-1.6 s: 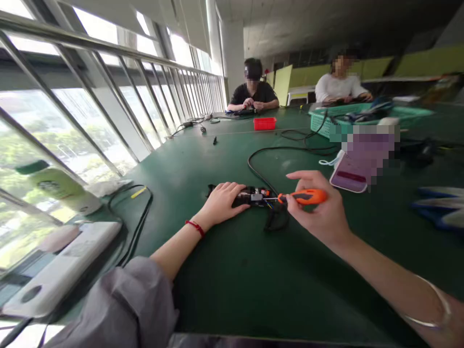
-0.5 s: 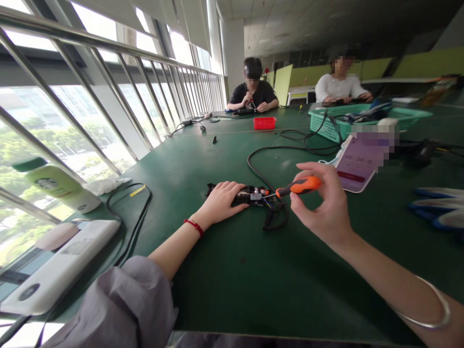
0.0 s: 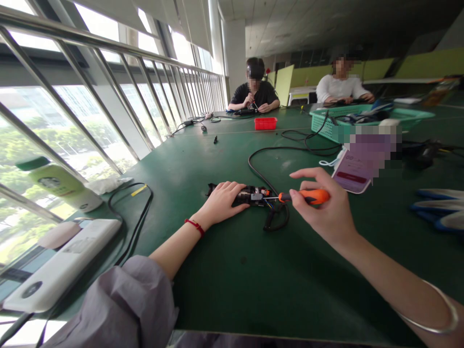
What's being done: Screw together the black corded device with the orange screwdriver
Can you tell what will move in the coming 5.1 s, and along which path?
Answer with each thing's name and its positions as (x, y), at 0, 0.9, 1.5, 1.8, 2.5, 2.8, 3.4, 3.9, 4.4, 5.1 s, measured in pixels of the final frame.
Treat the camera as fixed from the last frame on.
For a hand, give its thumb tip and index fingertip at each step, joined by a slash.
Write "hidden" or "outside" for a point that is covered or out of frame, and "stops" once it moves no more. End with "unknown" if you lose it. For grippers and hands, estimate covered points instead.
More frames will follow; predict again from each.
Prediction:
orange-handled screwdriver: (302, 197) (304, 199) (302, 201) (302, 202) (296, 204) (265, 224) (267, 225) (268, 224) (282, 195) (281, 195)
black corded device: (241, 194) (241, 195) (240, 195) (240, 195) (236, 194) (212, 184) (172, 181) (174, 179) (225, 184) (243, 195)
left hand: (249, 205)/(247, 188) (249, 205)/(247, 189) (250, 204)/(248, 189) (250, 204)/(248, 189) (240, 199)/(240, 183) (219, 189)/(216, 182) (180, 181)/(174, 174) (180, 180)/(178, 173) (229, 189)/(232, 177) (204, 181)/(207, 177)
right hand: (291, 193)/(291, 183) (288, 192)/(291, 191) (289, 196)/(287, 192) (289, 196)/(297, 171) (281, 200)/(279, 198) (266, 233)/(254, 225) (266, 235)/(256, 225) (266, 236)/(256, 225) (276, 202)/(271, 191) (279, 205)/(269, 191)

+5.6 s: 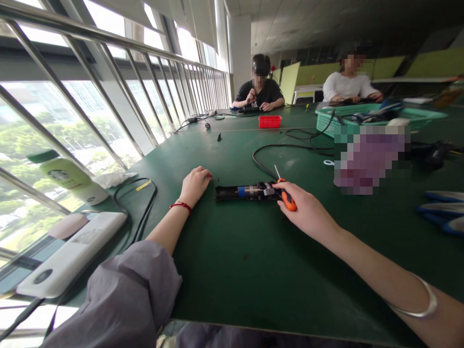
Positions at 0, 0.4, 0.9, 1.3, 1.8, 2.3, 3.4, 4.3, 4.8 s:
orange-handled screwdriver: (285, 193) (284, 193) (285, 194) (283, 197) (279, 199) (279, 199) (275, 202) stops
black corded device: (247, 192) (247, 192) (247, 193) (243, 194) (238, 195) (238, 195) (242, 189) stops
left hand: (209, 178)/(212, 179) (223, 180)/(226, 182) (217, 180)/(221, 182) (212, 175)/(216, 176) (254, 193)/(258, 195) (252, 196)/(257, 199) (242, 189)/(246, 188) (253, 196)/(255, 196) (254, 198)/(252, 196)
right hand: (281, 204)/(273, 189) (281, 204)/(273, 189) (281, 204)/(274, 189) (277, 206)/(272, 192) (273, 210)/(265, 194) (273, 210)/(265, 195) (271, 214)/(263, 199) stops

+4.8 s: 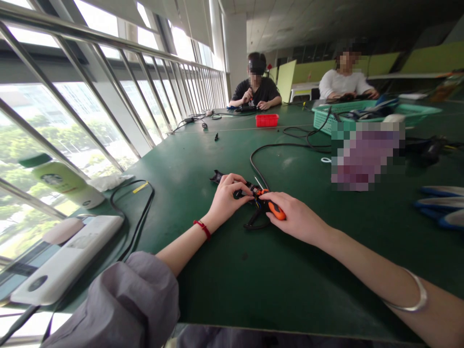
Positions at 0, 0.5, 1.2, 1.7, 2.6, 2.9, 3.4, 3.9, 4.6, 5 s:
orange-handled screwdriver: (271, 204) (271, 204) (293, 194) (289, 198) (287, 187) (287, 190) (286, 193) (289, 199) (286, 193) (287, 193)
left hand: (252, 197)/(250, 196) (252, 198)/(250, 197) (247, 198)/(242, 184) (250, 198)/(242, 186) (249, 196)/(249, 192) (249, 196)/(249, 192) (251, 191)/(252, 191) (263, 199)/(266, 182) (236, 193)/(239, 200) (234, 199)/(236, 208)
right hand: (269, 215)/(260, 199) (270, 215)/(260, 200) (284, 195)/(292, 193) (282, 196)/(286, 200) (287, 195)/(290, 174) (291, 191)/(288, 172) (288, 196)/(286, 178) (284, 199)/(283, 182) (286, 197)/(288, 176) (285, 198)/(289, 173)

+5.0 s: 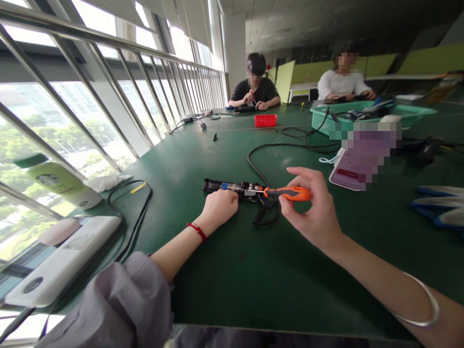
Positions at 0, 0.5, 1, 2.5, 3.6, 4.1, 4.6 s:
left hand: (232, 199)/(234, 208) (233, 200)/(235, 208) (237, 203)/(240, 211) (238, 201)/(249, 203) stops
right hand: (282, 198)/(286, 174) (280, 202)/(285, 172) (278, 200)/(281, 177) (276, 201)/(276, 186) (274, 202)/(277, 182) (275, 202)/(276, 188) (277, 200)/(278, 183)

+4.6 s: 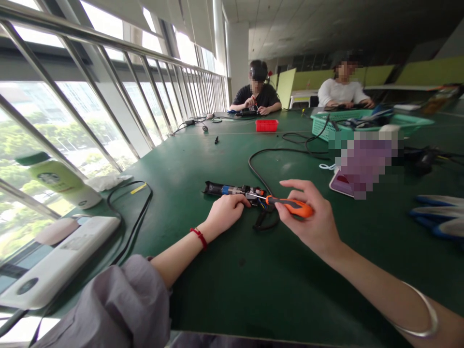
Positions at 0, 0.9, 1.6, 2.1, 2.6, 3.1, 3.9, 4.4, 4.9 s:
right hand: (279, 206)/(280, 189) (281, 203)/(281, 193) (277, 208)/(280, 186) (278, 203)/(280, 191) (277, 207)/(279, 192) (279, 207)/(283, 184) (280, 208)/(289, 179) (275, 211)/(283, 183) (274, 210)/(278, 189)

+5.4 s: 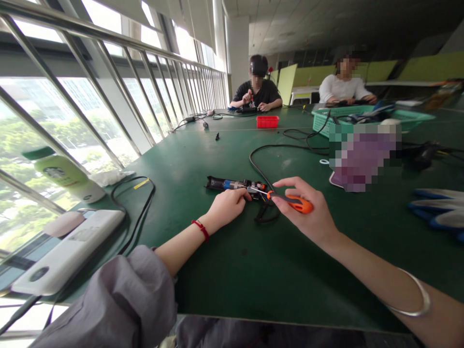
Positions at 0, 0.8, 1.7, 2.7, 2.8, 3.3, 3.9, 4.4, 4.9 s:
right hand: (274, 201)/(275, 192) (277, 196)/(290, 166) (280, 194)/(289, 164) (280, 198)/(287, 168) (278, 198)/(280, 178) (278, 195)/(282, 178) (276, 199)/(277, 188) (274, 205)/(273, 197) (276, 204)/(276, 201)

